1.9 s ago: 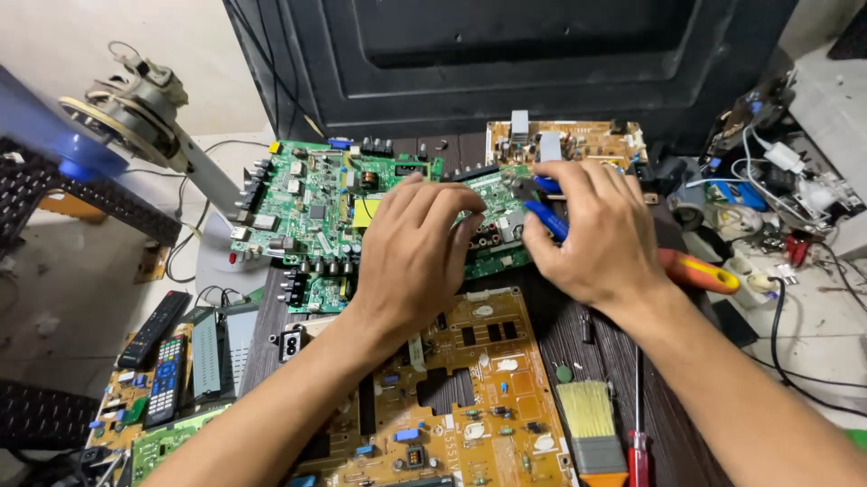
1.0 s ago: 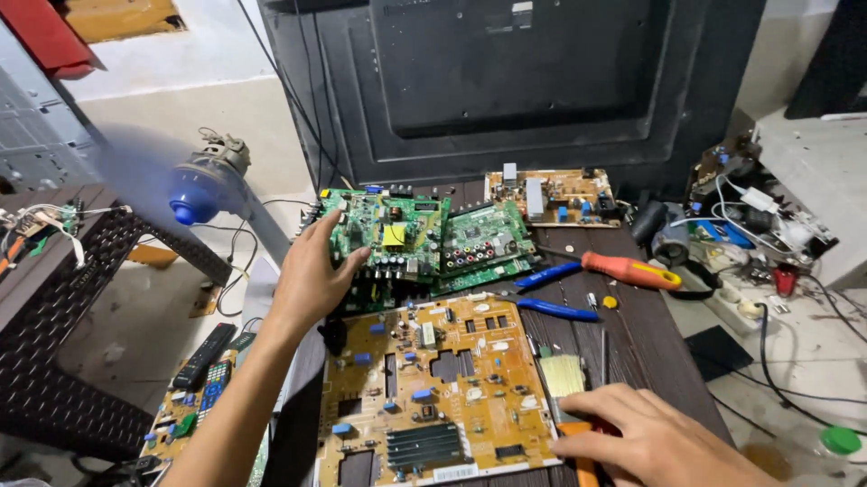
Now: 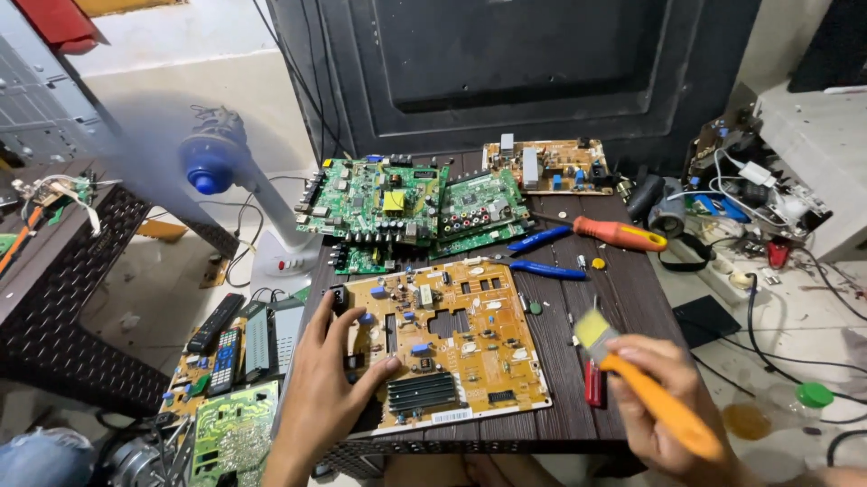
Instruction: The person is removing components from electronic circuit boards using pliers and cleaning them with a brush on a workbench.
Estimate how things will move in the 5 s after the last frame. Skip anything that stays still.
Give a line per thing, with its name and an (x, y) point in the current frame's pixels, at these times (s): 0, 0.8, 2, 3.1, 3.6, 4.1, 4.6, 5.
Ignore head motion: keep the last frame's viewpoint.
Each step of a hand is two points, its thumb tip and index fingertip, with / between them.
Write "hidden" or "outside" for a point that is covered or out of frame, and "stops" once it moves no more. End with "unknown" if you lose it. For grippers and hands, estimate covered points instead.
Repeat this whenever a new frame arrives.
orange-handled paintbrush: (637, 379) (503, 370) (480, 264) hidden hidden (467, 298) (485, 276) (552, 145)
large orange circuit board: (440, 346) (428, 354) (385, 353) (573, 160) (554, 151) stops
green circuit board with yellow transformer: (383, 200) (383, 200) (383, 200) (383, 200) (383, 200) (384, 201) (404, 164) (429, 174)
left hand: (402, 360)/(367, 311) (402, 371)/(361, 320) (304, 378)/(259, 317) (547, 165)/(515, 135) (484, 132)/(458, 127) (376, 179)/(342, 198) (375, 149)/(367, 140) (406, 165)/(403, 163)
right hand: (621, 388)/(630, 353) (489, 372)/(487, 371) (468, 269)/(460, 272) unknown

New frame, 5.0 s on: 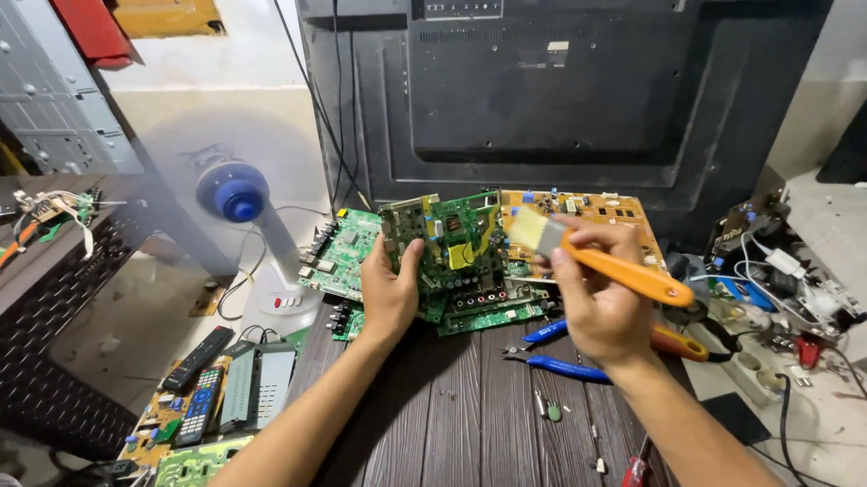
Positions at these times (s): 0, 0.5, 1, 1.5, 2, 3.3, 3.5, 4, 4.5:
orange-handled paintbrush: (593, 258) (543, 252) (536, 261) (568, 259) (538, 281) (503, 305) (513, 281) (464, 319) (455, 302)
left hand: (423, 239)/(419, 236) (437, 256)/(423, 252) (433, 252)/(423, 249) (428, 254)/(423, 244) (428, 255)/(425, 244) (429, 254)/(426, 249) (426, 254)/(425, 245) (403, 249)/(415, 264) (403, 250)/(416, 264)
right hand: (556, 252)/(572, 244) (512, 248)/(497, 246) (509, 252)/(498, 254) (538, 250)/(528, 246) (506, 272)/(494, 267) (488, 300)/(472, 280) (498, 280)/(485, 264) (451, 316)/(437, 295) (442, 303)/(426, 280)

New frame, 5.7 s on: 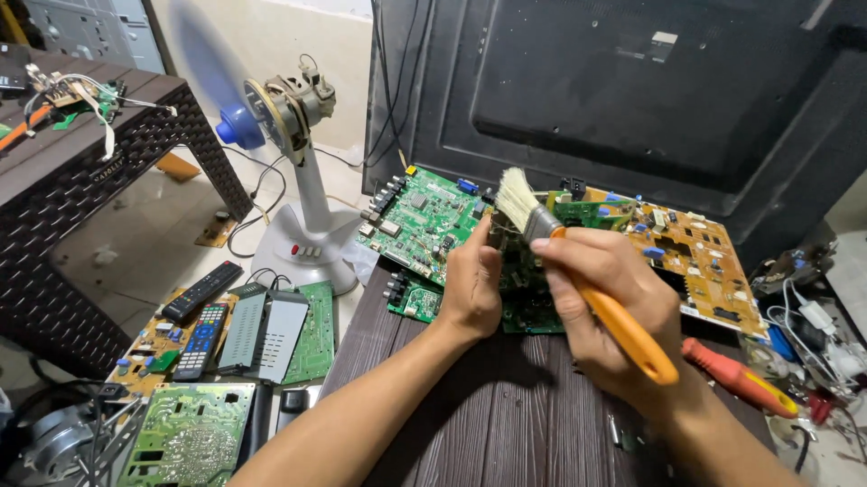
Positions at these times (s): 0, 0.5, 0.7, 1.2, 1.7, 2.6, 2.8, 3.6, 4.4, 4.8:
orange-handled paintbrush: (580, 275) (545, 328) (586, 292) (560, 333) (567, 316) (560, 328) (595, 318) (622, 306) (624, 289) (645, 274)
green circuit board with yellow transformer: (535, 260) (550, 249) (562, 241) (551, 247) (552, 243) (552, 251) stops
left hand: (491, 253)/(521, 224) (491, 251)/(502, 216) (494, 250)/(512, 240) (498, 230)/(496, 254) (470, 224)/(501, 200) (521, 232)/(511, 242) (520, 234)/(501, 215) (536, 247)/(493, 208) (529, 248)/(511, 220) (528, 249)/(504, 218)
right hand: (549, 282)/(533, 256) (528, 320)/(510, 311) (552, 302)/(532, 280) (542, 333)/(526, 326) (534, 319)/(524, 298) (547, 330)/(530, 308) (565, 313)/(554, 291) (595, 304)/(580, 294) (609, 280)/(591, 269) (626, 267)/(611, 256)

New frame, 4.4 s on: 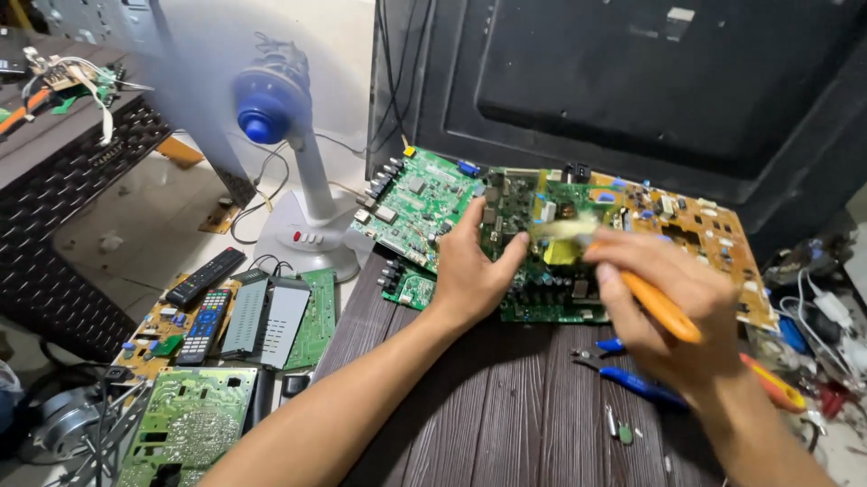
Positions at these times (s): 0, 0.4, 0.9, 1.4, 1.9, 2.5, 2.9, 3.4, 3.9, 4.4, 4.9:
orange-handled paintbrush: (623, 276) (646, 260) (693, 258) (647, 298) (620, 308) (580, 319) (599, 298) (582, 316) (595, 310) (594, 309) (571, 322)
green circuit board with yellow transformer: (545, 238) (549, 238) (559, 247) (560, 249) (560, 241) (566, 246) (578, 235) (577, 247) stops
left hand: (527, 233)/(510, 204) (526, 234)/(503, 202) (535, 242)/(516, 207) (532, 243)/(519, 205) (529, 239)/(524, 220) (503, 244)/(520, 212) (505, 244)/(528, 213) (508, 236)/(525, 212) (502, 240)/(525, 213) (502, 236)/(524, 211) (511, 235)/(530, 214)
right hand: (607, 266)/(590, 255) (626, 253)/(611, 242) (673, 244)/(658, 235) (619, 286)/(608, 267) (604, 281)/(580, 286) (562, 310)/(543, 298) (576, 296)/(561, 280) (556, 312)/(550, 308) (558, 310)/(557, 300) (548, 314)/(542, 304) (535, 314)/(540, 303)

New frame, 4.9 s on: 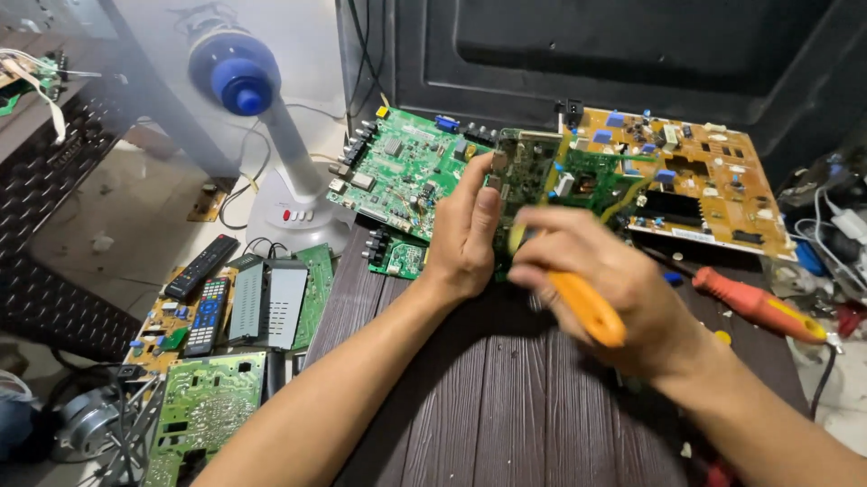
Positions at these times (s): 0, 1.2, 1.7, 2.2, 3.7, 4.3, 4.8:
orange-handled paintbrush: (562, 281) (603, 249) (533, 304) (582, 266) (565, 271) (585, 260) (626, 244)
green circuit board with yellow transformer: (564, 196) (541, 206) (562, 209) (568, 187) (574, 203) (563, 194) (564, 204)
left hand: (491, 193)/(514, 167) (494, 186)/(509, 167) (487, 195)/(514, 173) (501, 200)/(520, 171) (517, 193)/(519, 202) (523, 194)/(527, 191) (526, 196)/(525, 186)
right hand: (523, 277)/(528, 264) (549, 247)/(549, 226) (504, 301)/(505, 293) (546, 263)/(533, 243) (535, 275)/(537, 265) (548, 267)/(552, 262) (578, 239)/(577, 229)

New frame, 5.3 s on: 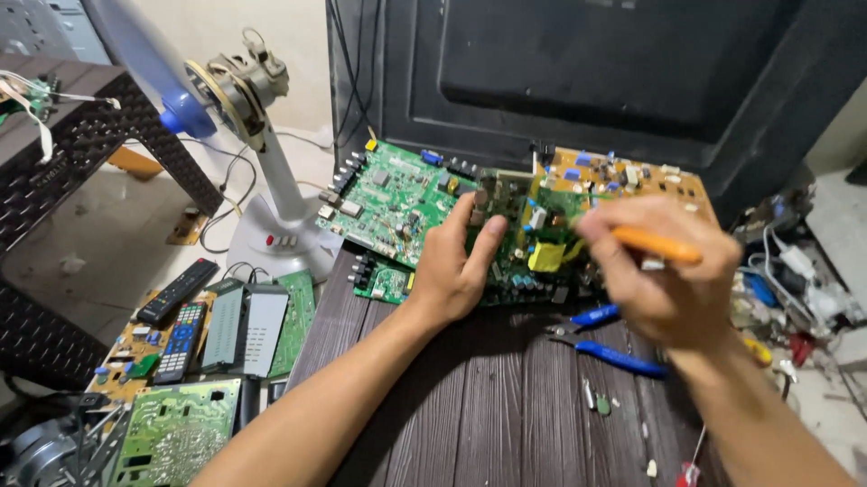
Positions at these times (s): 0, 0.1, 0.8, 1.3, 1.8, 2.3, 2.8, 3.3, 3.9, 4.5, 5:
blue-handled cutting pliers: (599, 337) (599, 337) (599, 337) (599, 337) (593, 338) (597, 353) (615, 346) (612, 273) (616, 260) (604, 263) (605, 309)
orange-handled paintbrush: (626, 237) (587, 267) (621, 250) (474, 393) (484, 422) stops
green circuit board with yellow transformer: (534, 238) (533, 235) (534, 238) (533, 238) (541, 244) (547, 243) stops
left hand: (500, 221)/(503, 213) (501, 220)/(502, 215) (509, 226)/(492, 219) (527, 243)/(482, 166) (543, 259)/(544, 251) stops
right hand: (579, 230)/(579, 232) (552, 255)/(550, 251) (571, 240)/(564, 235) (496, 412)/(508, 400) (607, 370)/(598, 321) (615, 381)/(601, 336) (629, 368)/(601, 320) (629, 296)/(624, 238) (618, 271)/(612, 220) (610, 274)/(639, 244) (596, 309)/(632, 280)

